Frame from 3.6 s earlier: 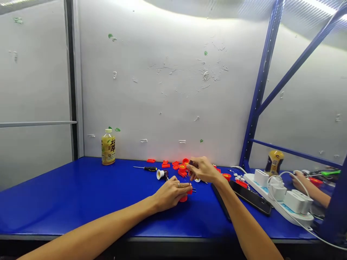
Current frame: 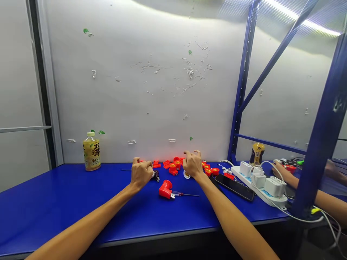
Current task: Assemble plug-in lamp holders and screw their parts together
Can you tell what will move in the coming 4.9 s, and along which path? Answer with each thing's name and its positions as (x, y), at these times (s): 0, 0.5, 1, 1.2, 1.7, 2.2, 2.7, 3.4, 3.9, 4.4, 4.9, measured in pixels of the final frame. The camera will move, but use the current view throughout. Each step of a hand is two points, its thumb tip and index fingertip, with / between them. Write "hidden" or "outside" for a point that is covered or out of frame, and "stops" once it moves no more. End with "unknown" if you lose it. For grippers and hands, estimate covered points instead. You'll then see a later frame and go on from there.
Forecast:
red plug-in lamp holder: (166, 190) (166, 190) (166, 190) (166, 190) (166, 190) (166, 190) (166, 190) (166, 190) (166, 190) (166, 182) (166, 180)
left hand: (151, 167)/(152, 172) (157, 159)/(167, 153) (159, 160)/(169, 156) (159, 160)/(170, 157) (160, 161)/(172, 157) (161, 163)/(173, 158) (162, 164)/(174, 159) (161, 164)/(174, 159) (166, 180)/(173, 170) (166, 188)/(168, 177) (153, 164)/(156, 164)
right hand: (186, 159)/(183, 153) (172, 167)/(170, 167) (166, 177)/(165, 177) (165, 178)/(168, 180) (166, 177)/(165, 177) (167, 178)/(169, 180) (167, 179)/(172, 181) (168, 179)/(174, 181) (172, 169)/(171, 168) (186, 162)/(186, 164) (186, 178)/(181, 176)

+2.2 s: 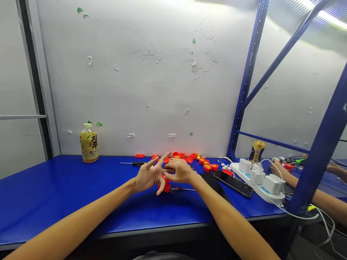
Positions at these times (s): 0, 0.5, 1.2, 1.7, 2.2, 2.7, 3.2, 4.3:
red plug-in lamp holder: (166, 186) (166, 186) (166, 186) (166, 186) (164, 176) stops
black and white lamp holder: (187, 170) (187, 170) (187, 170) (187, 170) (187, 170) (180, 170) (178, 168) (173, 171)
black and white lamp holder: (153, 171) (153, 171) (153, 171) (153, 171) (153, 171) (153, 171) (151, 170) (153, 161)
left hand: (161, 157)/(172, 153) (161, 158)/(173, 153) (161, 158)/(173, 154) (164, 175)/(172, 165) (164, 182)/(167, 172) (152, 158)/(154, 158) (151, 169)/(155, 163) (154, 165)/(160, 157)
right hand: (166, 172)/(168, 174) (166, 174)/(171, 175) (167, 173)/(173, 176) (171, 164)/(170, 163) (186, 157)/(185, 159) (185, 173)/(180, 171) (182, 166)/(180, 165) (180, 169)/(182, 173)

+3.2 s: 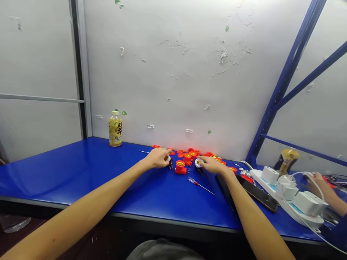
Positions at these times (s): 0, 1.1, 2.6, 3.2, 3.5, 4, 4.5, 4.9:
black and white lamp holder: (199, 164) (195, 167) (193, 164) (196, 161) (196, 163) (194, 163) (184, 161) (186, 162)
black and white lamp holder: (169, 161) (171, 152) (168, 154) (176, 159) stops
left hand: (168, 160)/(172, 155) (171, 157)/(178, 149) (169, 156)/(173, 149) (175, 157)/(175, 159) (173, 158)/(176, 160) (177, 157)/(181, 154) (187, 167)/(185, 159) (185, 153)/(185, 157)
right hand: (198, 162)/(195, 161) (196, 165)/(197, 169) (195, 159)/(194, 157) (193, 161)/(189, 156) (195, 161)/(192, 155) (197, 159)/(194, 159) (188, 159)/(186, 155) (190, 164)/(192, 169)

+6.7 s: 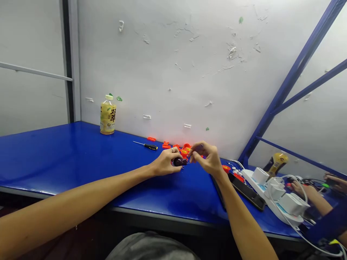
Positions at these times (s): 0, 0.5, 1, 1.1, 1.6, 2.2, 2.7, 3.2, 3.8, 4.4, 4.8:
clear-handled screwdriver: (194, 155) (195, 157) (197, 160) (197, 158) (192, 157) (193, 161) (193, 162) (192, 162) (193, 159) stops
black and white lamp holder: (179, 162) (181, 171) (184, 177) (183, 177) stops
left hand: (181, 167)/(184, 163) (185, 177)/(186, 171) (187, 183)/(188, 176) (186, 181)/(188, 175) (184, 177)/(190, 168) (185, 180)/(189, 173) (184, 179)/(188, 174) (183, 181)/(187, 173) (183, 179)/(187, 172) stops
right hand: (194, 153)/(193, 150) (194, 147)/(195, 153) (200, 153)/(195, 150) (200, 154)/(194, 150) (192, 152)/(191, 154) (194, 152)/(189, 150) (192, 155)/(188, 148) (194, 154)/(190, 148) (196, 151)/(192, 142) stops

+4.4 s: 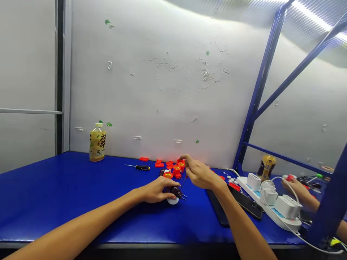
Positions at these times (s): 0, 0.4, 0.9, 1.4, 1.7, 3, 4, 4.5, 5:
clear-handled screwdriver: (185, 178) (185, 177) (187, 179) (184, 179) (185, 178) (193, 186) (198, 190) (194, 172) (184, 182)
black and white lamp holder: (175, 194) (175, 195) (175, 194) (175, 193) (175, 194) hidden (177, 169) (175, 175) (181, 191)
right hand: (185, 166)/(180, 161) (186, 165)/(180, 160) (186, 164)/(182, 161) (181, 166)/(181, 165) (186, 169)/(181, 166) (186, 172)/(181, 174) (182, 166)/(184, 173) (188, 159)/(186, 157) (188, 170)/(187, 169)

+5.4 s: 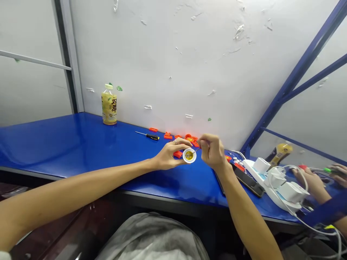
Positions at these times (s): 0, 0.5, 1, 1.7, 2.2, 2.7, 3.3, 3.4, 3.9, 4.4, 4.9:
clear-handled screwdriver: (197, 149) (195, 148) (196, 149) (195, 146) (195, 148) (197, 146) (196, 145) (195, 145) (194, 148) (197, 154) (197, 167)
black and white lamp holder: (189, 155) (188, 154) (186, 151) (185, 150) (185, 154) (184, 150) (184, 150) (182, 149) (182, 151) (188, 162) (190, 173)
left hand: (191, 163)/(194, 153) (190, 162)/(193, 152) (190, 159)/(191, 151) (188, 157)/(189, 150) (187, 162)/(189, 155) (187, 156)/(190, 150) (186, 156)/(189, 149) (186, 157)/(189, 149) (185, 157)/(187, 152) (189, 172)/(192, 164) (192, 184)/(195, 175)
right hand: (202, 141)/(201, 139) (200, 141)/(196, 140) (202, 145)/(197, 142) (198, 139)/(196, 136) (198, 138)/(195, 142) (200, 134)/(202, 131) (201, 139)/(197, 135) (201, 141)/(197, 137) (196, 143)/(195, 136) (197, 145)/(194, 142) (196, 159)/(193, 153)

